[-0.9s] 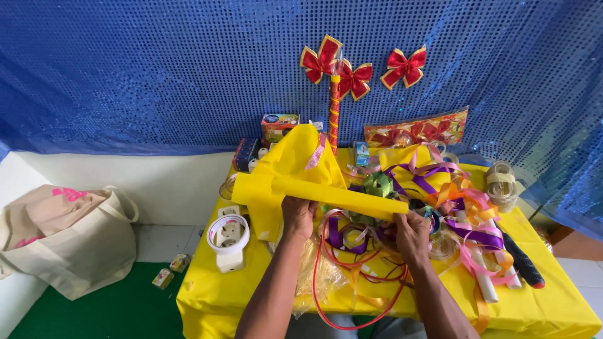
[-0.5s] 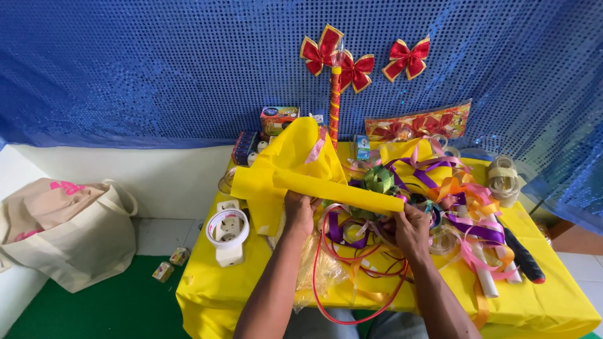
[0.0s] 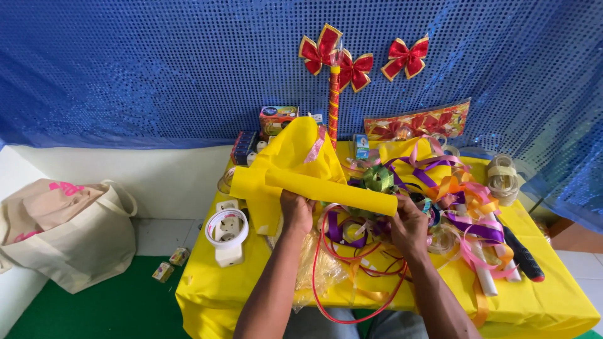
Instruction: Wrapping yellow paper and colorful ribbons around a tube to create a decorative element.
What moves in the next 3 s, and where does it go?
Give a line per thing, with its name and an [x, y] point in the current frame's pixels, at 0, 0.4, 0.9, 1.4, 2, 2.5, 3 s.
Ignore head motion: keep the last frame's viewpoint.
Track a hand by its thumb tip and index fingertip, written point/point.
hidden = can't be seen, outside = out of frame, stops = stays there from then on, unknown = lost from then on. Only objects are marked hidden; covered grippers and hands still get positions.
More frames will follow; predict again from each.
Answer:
left hand: [316, 186]/[308, 173] [314, 185]/[305, 172] [304, 182]/[292, 167] [312, 184]/[307, 175] [314, 181]/[300, 167] [307, 179]/[297, 170] [305, 184]/[303, 169]
right hand: [387, 203]/[384, 205] [392, 206]/[387, 211] [371, 218]/[366, 216] [364, 222]/[363, 220] [373, 216]/[370, 223] [371, 219]/[368, 221] [372, 220]/[368, 216]

